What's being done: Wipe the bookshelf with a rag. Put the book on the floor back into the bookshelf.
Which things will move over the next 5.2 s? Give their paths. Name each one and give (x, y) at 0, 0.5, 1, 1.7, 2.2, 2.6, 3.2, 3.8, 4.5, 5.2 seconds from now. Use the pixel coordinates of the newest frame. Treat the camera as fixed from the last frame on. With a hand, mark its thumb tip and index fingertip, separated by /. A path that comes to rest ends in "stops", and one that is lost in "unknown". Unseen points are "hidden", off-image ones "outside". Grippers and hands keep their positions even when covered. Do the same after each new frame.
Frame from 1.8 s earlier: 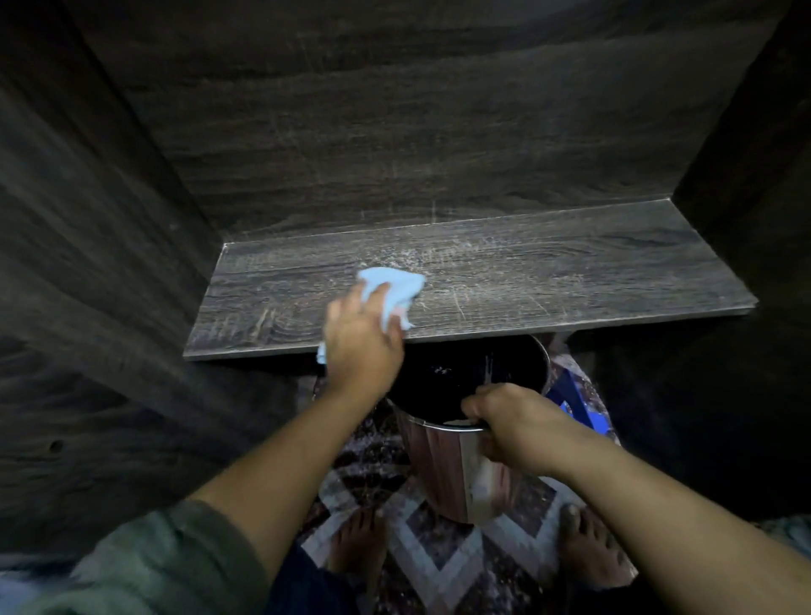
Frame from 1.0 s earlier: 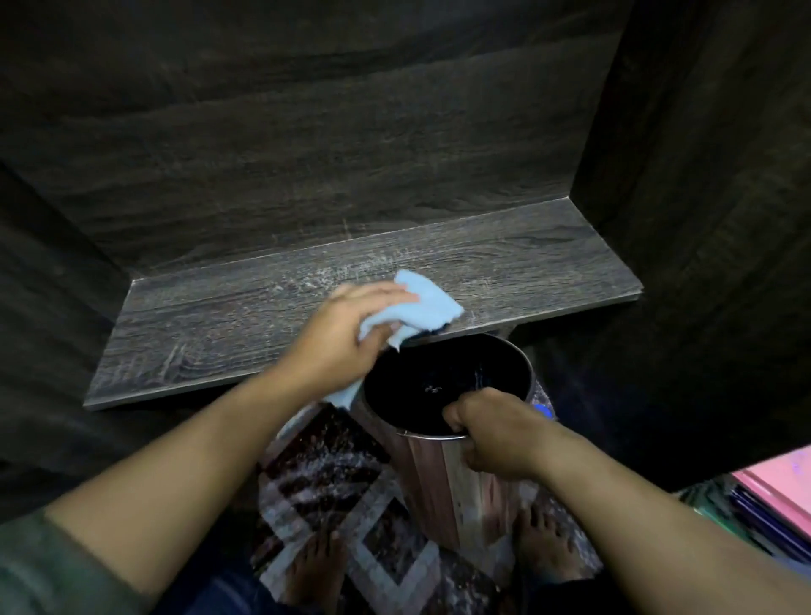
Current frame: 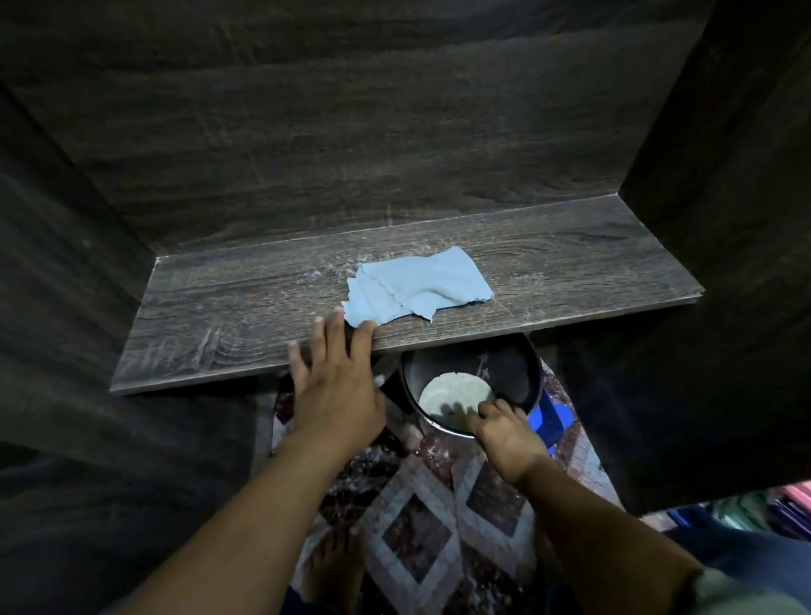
light blue rag: (416, 285) (416, 285) (405, 277) (689, 260) outside outside hidden hidden hidden hidden
pink school folder: (801, 493) (801, 493) (801, 493) (801, 493) (801, 493) (801, 493) (801, 493) (801, 493) outside outside
left hand: (378, 376)/(367, 313) (397, 354)/(370, 298) (384, 340)/(363, 295) (637, 27)/outside outside outside outside outside outside outside
right hand: (485, 426)/(464, 410) (461, 340)/(470, 322) (416, 300)/(409, 260) (763, 267)/(696, 189) outside outside outside outside outside outside

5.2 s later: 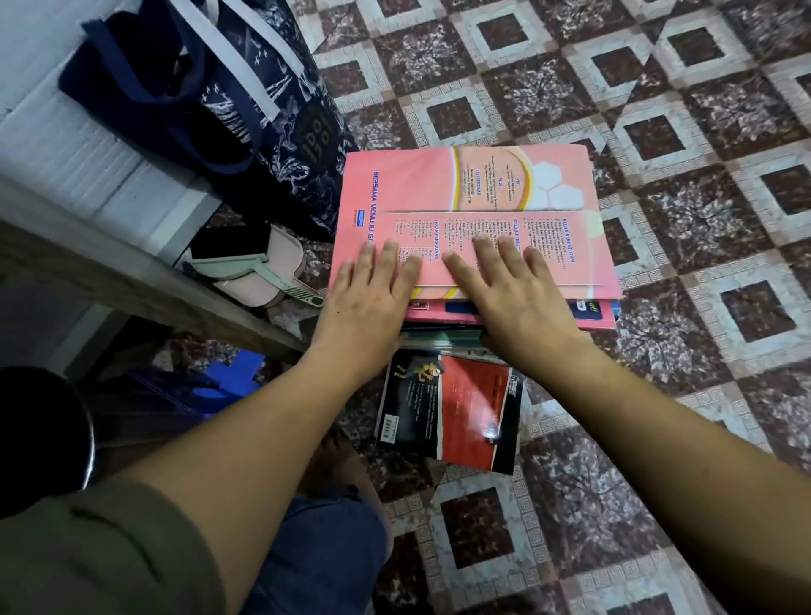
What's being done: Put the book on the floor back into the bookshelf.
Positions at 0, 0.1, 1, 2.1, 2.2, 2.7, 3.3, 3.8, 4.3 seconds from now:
pink school folder: (471, 222) (474, 224) outside outside outside outside outside outside outside
pink Science Process Skills book: (456, 311) (457, 309) (534, 513) outside outside outside outside outside outside
black Science Process Skills book: hidden hidden (502, 489) outside outside outside hidden hidden hidden
black and blue Modul SPM book bundle: hidden hidden (498, 521) outside outside outside hidden hidden hidden
left hand: (397, 323)/(409, 249) (375, 320)/(400, 258) (386, 513)/(439, 405) outside outside outside outside outside (295, 402)/(297, 418)
right hand: (492, 310)/(458, 245) (489, 307)/(457, 243) (583, 523)/(580, 445) outside outside outside outside outside (439, 379)/(436, 340)

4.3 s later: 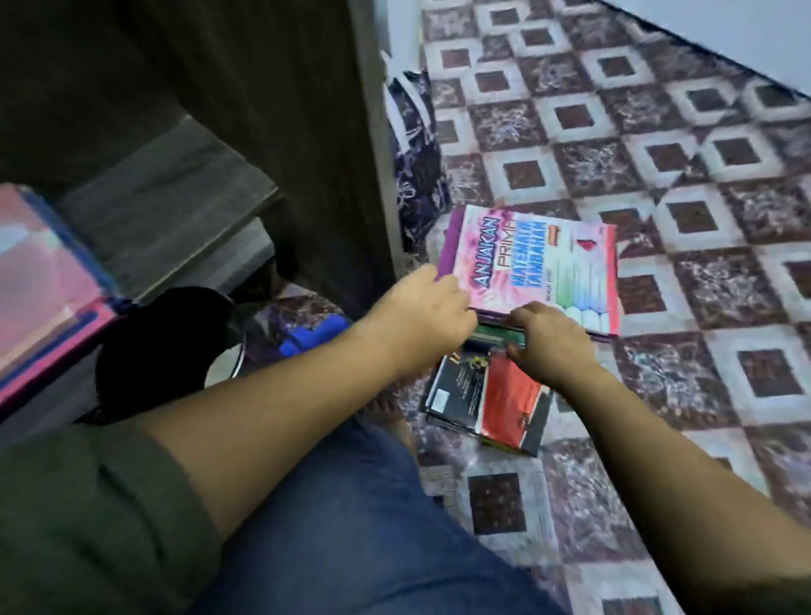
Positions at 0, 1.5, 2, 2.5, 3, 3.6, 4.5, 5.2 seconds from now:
pink and white Anjakan Prima book: (535, 269) (545, 263) (471, 379) outside outside outside outside hidden
teal Strategi PdP book: hidden hidden (468, 410) outside outside outside outside outside
bunch of purple notebooks: hidden (525, 267) (453, 412) outside outside outside outside outside
left hand: (431, 319)/(431, 329) (473, 259)/(490, 222) (404, 393)/(419, 361) outside outside outside outside unknown
right hand: (506, 346)/(506, 321) (532, 274)/(531, 237) (483, 445)/(479, 379) outside outside outside outside outside

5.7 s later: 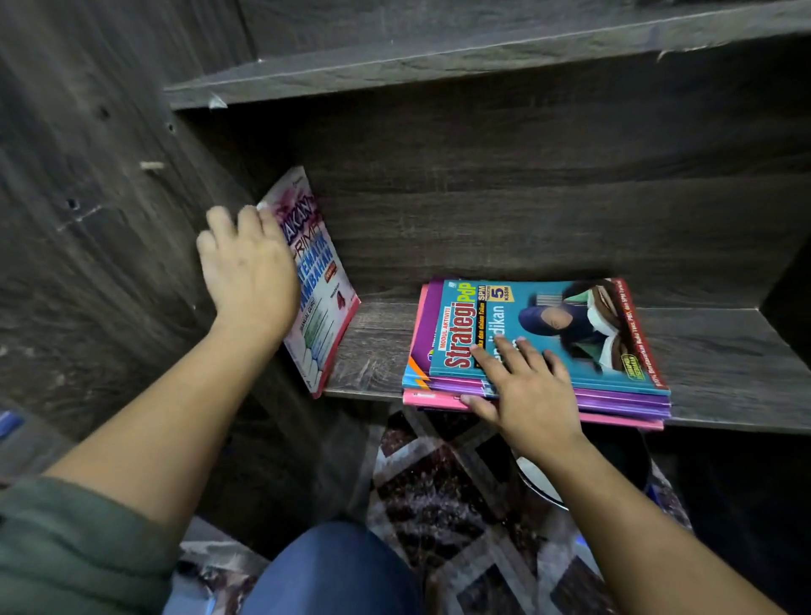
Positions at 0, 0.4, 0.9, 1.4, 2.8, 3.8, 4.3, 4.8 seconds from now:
pink and white Anjakan Prima book: (310, 279) (323, 281) (326, 278) (285, 295) stops
teal Strategi PdP book: (545, 334) (545, 334) (545, 334) (545, 334) (327, 280) (315, 253) stops
bunch of purple notebooks: (459, 385) (459, 385) (459, 385) (459, 385) (459, 385) (544, 331) (485, 296) (354, 245)
left hand: (270, 244)/(249, 205) (245, 224)/(239, 224) (293, 290)/(265, 244) (474, 340)/(442, 336) (274, 269)/(249, 213) (460, 322)/(430, 333) (403, 261)/(362, 250) (292, 179)/(255, 153)
right hand: (465, 398)/(483, 367) (482, 382)/(504, 337) (480, 382)/(503, 337) (502, 384)/(521, 351) (490, 391)/(502, 362) (521, 373)/(524, 362) (497, 382)/(503, 334) (501, 416)/(509, 396)

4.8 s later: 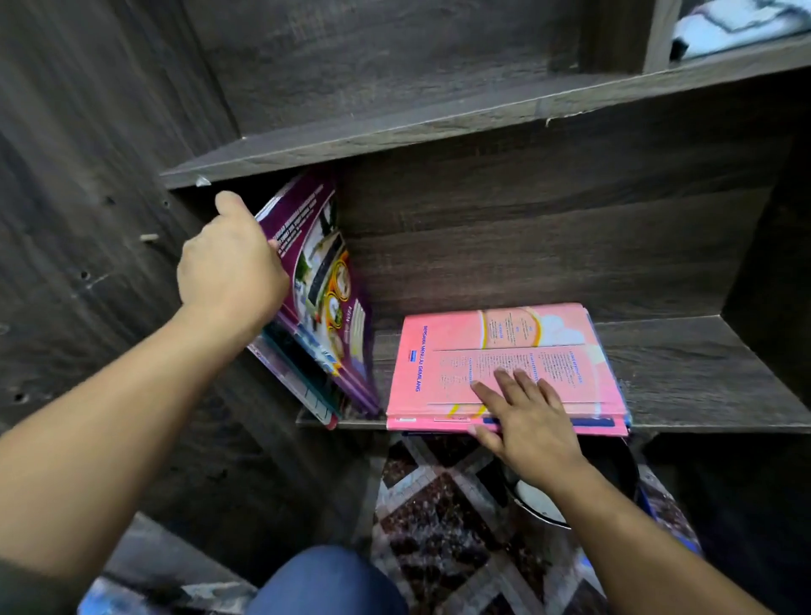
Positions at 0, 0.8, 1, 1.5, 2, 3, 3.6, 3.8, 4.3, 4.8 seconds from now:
pink school folder: (504, 365) (504, 365) (504, 365) (504, 365) (504, 365) (484, 344) (386, 262) (337, 300) (243, 255) (243, 255)
bunch of purple notebooks: (319, 289) (305, 321) (300, 320) (298, 317) (295, 313) (279, 371) stops
pink Science Process Skills book: (456, 426) (456, 426) (456, 426) (456, 426) (456, 426) (456, 426) (456, 426) (456, 426) (456, 426) (469, 355)
left hand: (267, 238)/(235, 220) (262, 293)/(231, 248) (259, 290)/(231, 250) (273, 317)/(214, 269) (321, 312)/(237, 274) (457, 402)/(471, 365) (371, 309)/(355, 243) (306, 300)/(280, 251) (356, 335)/(325, 271) (459, 380)/(469, 366)
right hand: (477, 433)/(488, 415) (459, 422)/(475, 375) (450, 427)/(472, 374) (481, 432)/(479, 368) (512, 427)/(500, 379) (590, 370)/(564, 334) (502, 432)/(504, 383) (500, 439)/(502, 387) (534, 423)/(512, 378) (535, 381)/(525, 338)

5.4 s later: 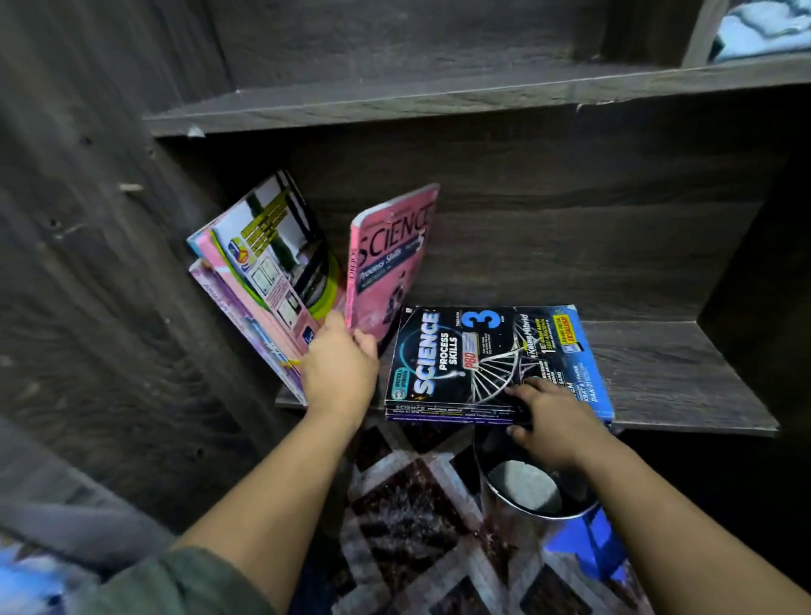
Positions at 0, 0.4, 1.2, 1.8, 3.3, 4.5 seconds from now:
pink Science Process Skills book: (389, 269) (308, 292) (293, 289) stops
black Science Process Skills book: (494, 359) (494, 359) (494, 359) (479, 348) (297, 291) (297, 291)
black and blue Modul SPM book bundle: (456, 417) (456, 417) (456, 417) (456, 417) (456, 417) (421, 311)
left hand: (356, 330)/(345, 329) (303, 313)/(222, 247) (449, 410)/(453, 368) (409, 340)/(402, 322) (432, 386)/(409, 361) (326, 265)/(281, 253)
right hand: (505, 425)/(504, 381) (504, 429)/(503, 381) (530, 404)/(516, 370) (520, 397)/(507, 366) (514, 422)/(499, 378) (479, 418)/(474, 377)

